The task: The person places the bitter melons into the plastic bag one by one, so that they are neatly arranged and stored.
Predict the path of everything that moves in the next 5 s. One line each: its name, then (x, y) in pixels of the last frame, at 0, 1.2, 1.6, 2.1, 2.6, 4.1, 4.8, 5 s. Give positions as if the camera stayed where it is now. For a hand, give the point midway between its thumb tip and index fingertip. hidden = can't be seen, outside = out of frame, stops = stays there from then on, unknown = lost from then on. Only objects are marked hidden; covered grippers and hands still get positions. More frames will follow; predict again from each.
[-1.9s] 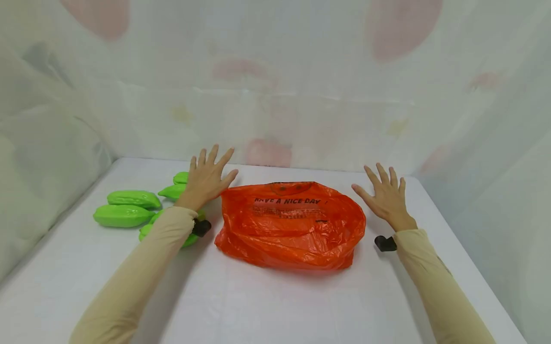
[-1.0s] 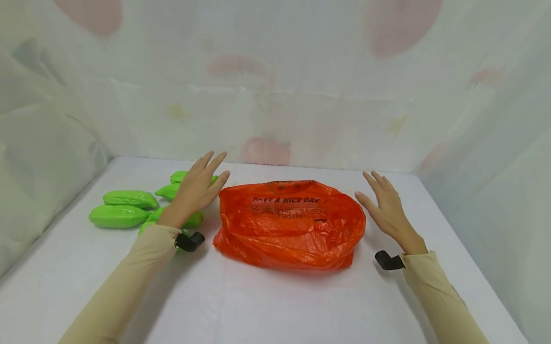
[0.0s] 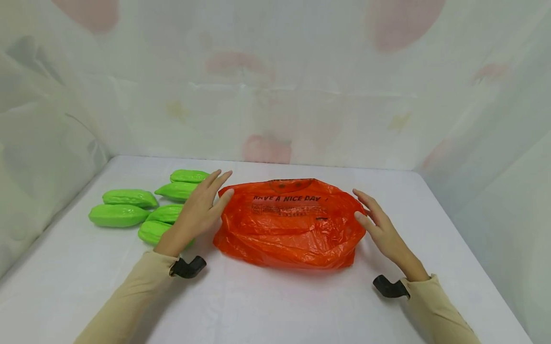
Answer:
left hand: (225, 182) (231, 195) (231, 199) (226, 201) (229, 202) (198, 209) (180, 220) (177, 223)
right hand: (350, 203) (339, 216) stops

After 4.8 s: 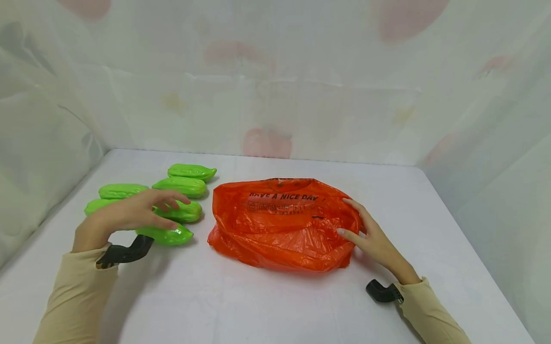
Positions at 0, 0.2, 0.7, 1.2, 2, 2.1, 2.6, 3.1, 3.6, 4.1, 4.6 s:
green bitter melon: (164, 233) (164, 233) (164, 233) (166, 231) (168, 234) (168, 235) (169, 236) (173, 239) (174, 240) (177, 229) (181, 214)
left hand: (177, 217) (174, 219) (168, 226) (167, 230) (168, 232) (167, 233) (167, 235) (173, 238) (178, 240) (180, 225) (184, 207)

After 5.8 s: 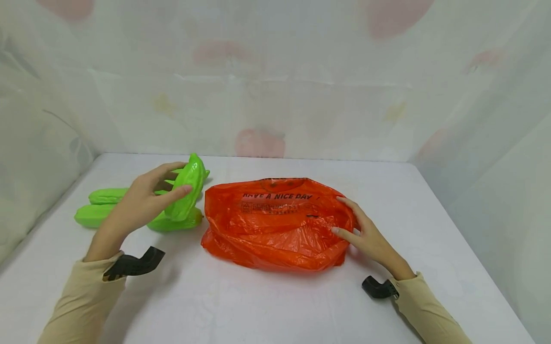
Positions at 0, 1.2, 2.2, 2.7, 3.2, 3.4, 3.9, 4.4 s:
green bitter melon: (186, 188) (227, 182) (241, 203) (247, 206) (249, 207) (252, 209) (269, 211) (288, 215)
left hand: (182, 177) (222, 170) (241, 192) (247, 192) (248, 195) (251, 197) (268, 200) (287, 203)

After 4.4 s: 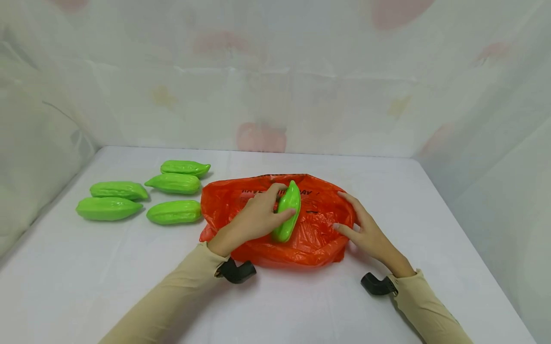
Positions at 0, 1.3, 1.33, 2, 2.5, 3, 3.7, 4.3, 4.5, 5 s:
green bitter melon: (287, 212) (315, 220) (316, 220) (323, 222) (323, 220) (319, 221) (326, 222) (324, 223) (322, 224) (319, 225)
left hand: (286, 200) (312, 203) (313, 203) (317, 216) (315, 217) (312, 219) (319, 226) (313, 229) (311, 228) (306, 226)

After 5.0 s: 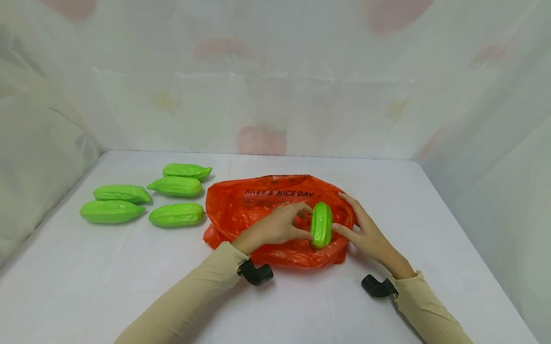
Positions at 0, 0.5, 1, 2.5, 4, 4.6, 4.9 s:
left hand: (308, 226) (301, 218) (286, 213) (247, 208) (193, 188) (188, 199) (186, 204)

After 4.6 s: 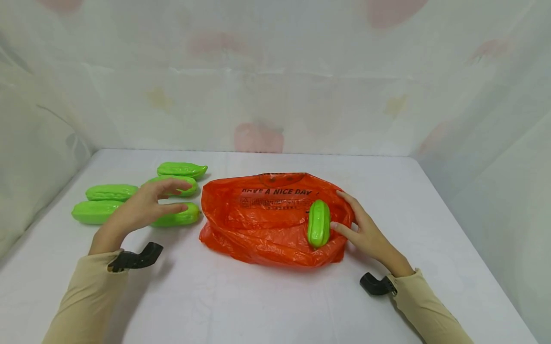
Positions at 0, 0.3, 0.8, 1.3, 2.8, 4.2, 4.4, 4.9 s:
green bitter melon: (172, 214) (172, 214) (172, 214) (173, 214) (175, 216) (176, 196) (179, 192) (190, 192)
left hand: (183, 198) (181, 204) (181, 211) (183, 213) (177, 206) (172, 181) (173, 179) (184, 179)

